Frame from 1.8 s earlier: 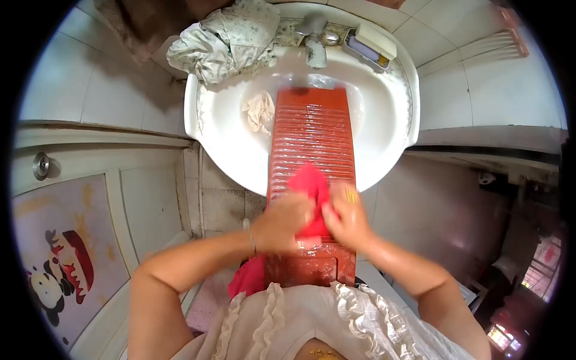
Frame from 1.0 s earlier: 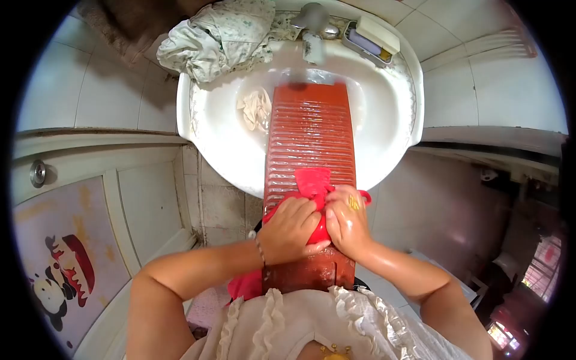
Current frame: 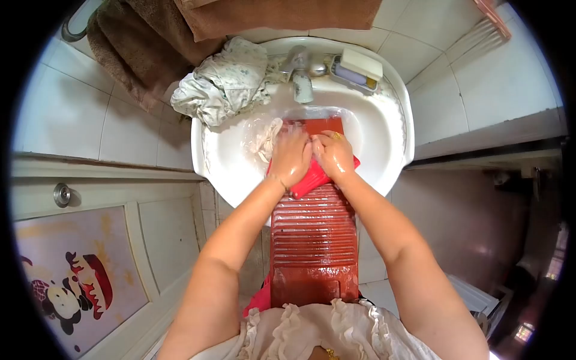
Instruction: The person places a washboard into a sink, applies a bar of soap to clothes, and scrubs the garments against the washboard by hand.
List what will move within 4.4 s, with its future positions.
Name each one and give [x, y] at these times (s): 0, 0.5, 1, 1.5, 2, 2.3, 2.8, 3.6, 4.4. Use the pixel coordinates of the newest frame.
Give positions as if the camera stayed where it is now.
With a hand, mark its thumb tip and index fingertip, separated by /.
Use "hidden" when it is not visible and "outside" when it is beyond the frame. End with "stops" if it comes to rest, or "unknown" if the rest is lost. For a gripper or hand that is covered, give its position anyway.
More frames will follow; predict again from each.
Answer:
red bra: [312, 171] [312, 163] [317, 207] [311, 217] [304, 152] [312, 233] [302, 176] [308, 167] [310, 157]
left hand: [311, 149]/[309, 145] [307, 148]/[304, 134] [326, 238]/[310, 196] [322, 261]/[312, 220] [309, 151]/[304, 140] [323, 267]/[319, 231] [309, 183]/[306, 166] [293, 178]/[303, 149] [308, 163]/[302, 143]
right hand: [315, 140]/[316, 140] [317, 134]/[322, 125] [323, 200]/[323, 192] [323, 232]/[325, 219] [310, 133]/[311, 133] [322, 240]/[324, 233] [310, 161]/[316, 164] [327, 149]/[317, 157] [309, 147]/[313, 146]

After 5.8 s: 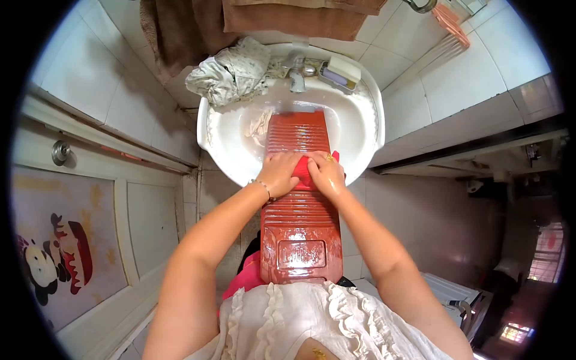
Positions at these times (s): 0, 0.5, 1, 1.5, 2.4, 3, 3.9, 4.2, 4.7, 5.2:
red bra: [303, 170] [305, 167] [304, 139] [304, 151] [296, 142] [301, 186] [297, 175] [298, 177] [311, 185] [330, 148]
left hand: [295, 178]/[300, 153] [301, 168]/[302, 157] [298, 132]/[297, 126] [288, 152]/[282, 138] [289, 137]/[291, 136] [285, 190]/[268, 175] [290, 218]/[290, 208] [282, 205]/[282, 202] [308, 215]/[313, 213] [332, 125]/[332, 129]
right hand: [311, 160]/[309, 157] [305, 152]/[311, 160] [300, 110]/[306, 113] [295, 161]/[304, 155] [295, 135]/[301, 140] [315, 197]/[328, 174] [322, 197]/[327, 195] [314, 223]/[316, 214] [333, 227]/[336, 205] [360, 142]/[362, 115]

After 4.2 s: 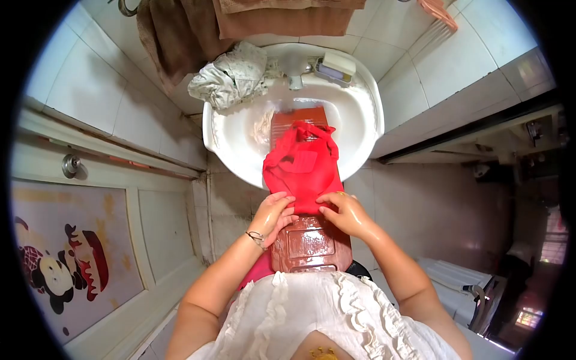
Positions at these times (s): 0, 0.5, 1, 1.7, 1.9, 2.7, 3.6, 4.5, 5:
red bra: [302, 169] [313, 174] [327, 137] [287, 140] [286, 140] [298, 141] [299, 143] [300, 145] [305, 163]
left hand: [289, 196]/[289, 194] [313, 203]/[317, 200] [327, 116]/[328, 120] [290, 176]/[289, 178] [255, 138]/[258, 139] [250, 122]/[256, 120] [251, 124]/[260, 123] [293, 116]/[280, 118] [304, 143]/[303, 136]
right hand: [320, 211]/[322, 203] [338, 212]/[339, 192] [353, 129]/[353, 105] [284, 155]/[289, 139] [285, 149]/[291, 133] [295, 136]/[300, 124] [295, 136]/[300, 122] [301, 133]/[297, 132] [307, 146]/[310, 148]

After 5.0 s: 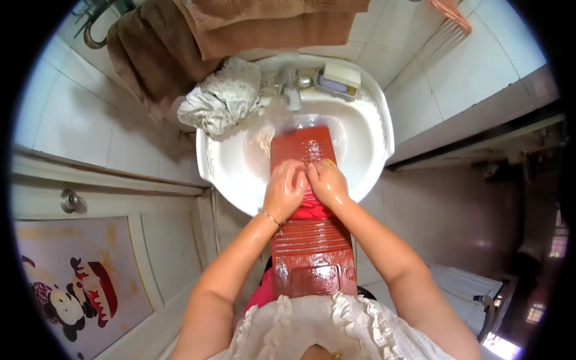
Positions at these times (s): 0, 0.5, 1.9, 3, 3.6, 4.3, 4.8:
red bra: [308, 196] [307, 177] [308, 182] [308, 176] [298, 220] [218, 71] [233, 79]
left hand: [306, 176]/[305, 168] [299, 164]/[298, 162] [305, 184]/[296, 171] [306, 146]/[305, 158] [303, 239]/[283, 200] [212, 62]/[209, 61] [224, 84]/[209, 66]
right hand: [310, 175]/[313, 176] [305, 155]/[309, 159] [308, 189]/[311, 178] [310, 152]/[312, 162] [308, 188]/[307, 199] [320, 188]/[327, 181] [321, 187]/[327, 181]

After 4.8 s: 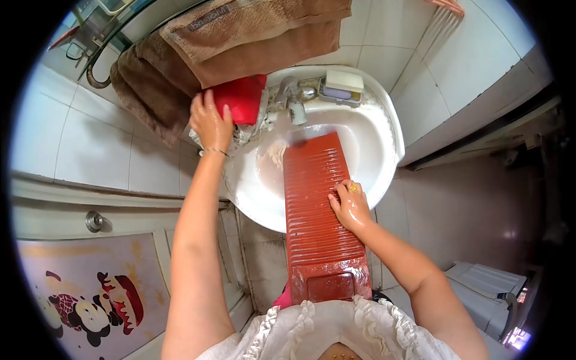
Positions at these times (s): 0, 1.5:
small beige cloth: [275, 154] [317, 175]
left hand: [228, 107]/[211, 91] [315, 159]/[308, 148]
right hand: [332, 197]/[337, 190] [315, 153]/[317, 146]

